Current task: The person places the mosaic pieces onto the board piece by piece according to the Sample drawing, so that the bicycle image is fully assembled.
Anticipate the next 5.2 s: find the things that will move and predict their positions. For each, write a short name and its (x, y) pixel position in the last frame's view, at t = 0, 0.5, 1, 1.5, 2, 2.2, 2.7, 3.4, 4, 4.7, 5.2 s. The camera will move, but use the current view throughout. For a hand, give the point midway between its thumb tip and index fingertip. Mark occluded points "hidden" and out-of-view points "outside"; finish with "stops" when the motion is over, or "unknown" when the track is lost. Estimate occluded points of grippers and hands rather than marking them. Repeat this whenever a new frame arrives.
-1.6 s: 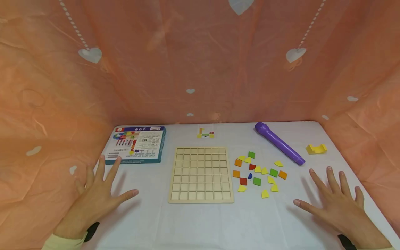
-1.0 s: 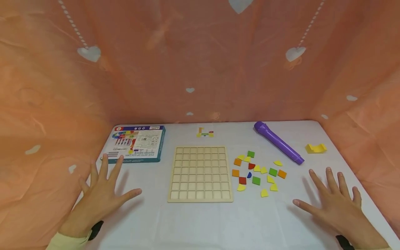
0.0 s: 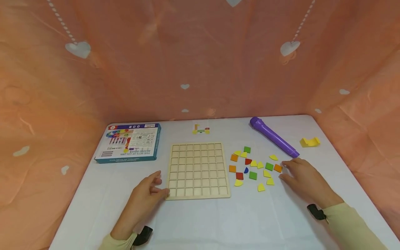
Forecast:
orange square tile: (278, 168) (278, 168) (278, 166) (234, 156) (187, 162) (183, 160) stops
right hand: (279, 171) (275, 170) (274, 168) (230, 158) (185, 163) (180, 161) (178, 161) (178, 161) (199, 156) (232, 158) (231, 161)

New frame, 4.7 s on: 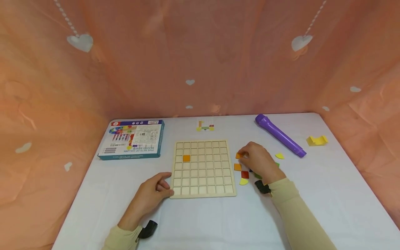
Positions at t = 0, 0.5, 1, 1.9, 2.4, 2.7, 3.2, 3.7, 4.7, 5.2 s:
orange square tile: (239, 156) (238, 158) (239, 158) (205, 159) (186, 164) stops
right hand: (237, 157) (236, 159) (237, 159) (204, 160) (184, 165) (184, 165) (184, 165) (185, 166) (235, 165) (234, 167)

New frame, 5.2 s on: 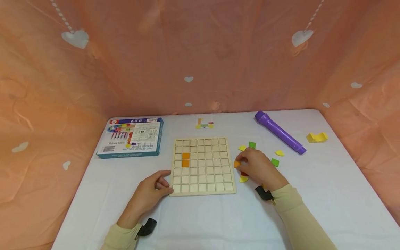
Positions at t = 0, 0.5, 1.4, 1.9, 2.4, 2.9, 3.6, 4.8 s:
orange square tile: (237, 164) (237, 163) (238, 161) (208, 163) (186, 170) stops
right hand: (234, 165) (234, 165) (234, 163) (205, 165) (183, 171) (183, 171) (183, 171) (192, 170)

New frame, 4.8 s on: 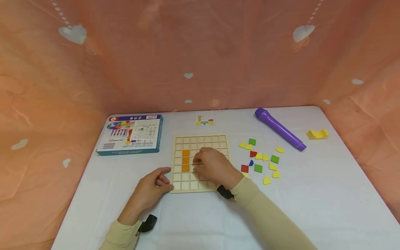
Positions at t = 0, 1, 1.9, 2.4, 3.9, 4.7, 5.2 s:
yellow quarter-circle tile: (242, 145) (243, 145) (241, 146) (241, 147) (193, 150) stops
right hand: (192, 167) (235, 146) (236, 148) (237, 148) (189, 152) stops

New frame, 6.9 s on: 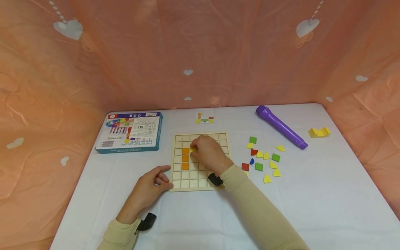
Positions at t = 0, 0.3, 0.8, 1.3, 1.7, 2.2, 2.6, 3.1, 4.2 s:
yellow quarter-circle tile: (250, 146) (250, 146) (250, 146) (250, 146) (250, 146) (249, 147) (249, 147) (224, 151) (175, 174)
right hand: (189, 151) (195, 151) (232, 146) (246, 146) (246, 148) (246, 148) (246, 148) (221, 153) (174, 175)

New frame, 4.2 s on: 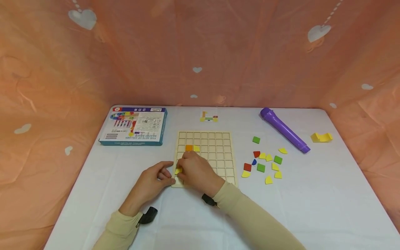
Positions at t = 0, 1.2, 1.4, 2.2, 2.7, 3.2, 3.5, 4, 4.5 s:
yellow quarter-circle tile: (275, 167) (275, 167) (275, 167) (275, 167) (275, 167) (270, 165) (244, 160) (198, 166) (187, 170)
right hand: (177, 172) (194, 170) (207, 169) (268, 167) (270, 168) (263, 165) (239, 161) (194, 168) (183, 171)

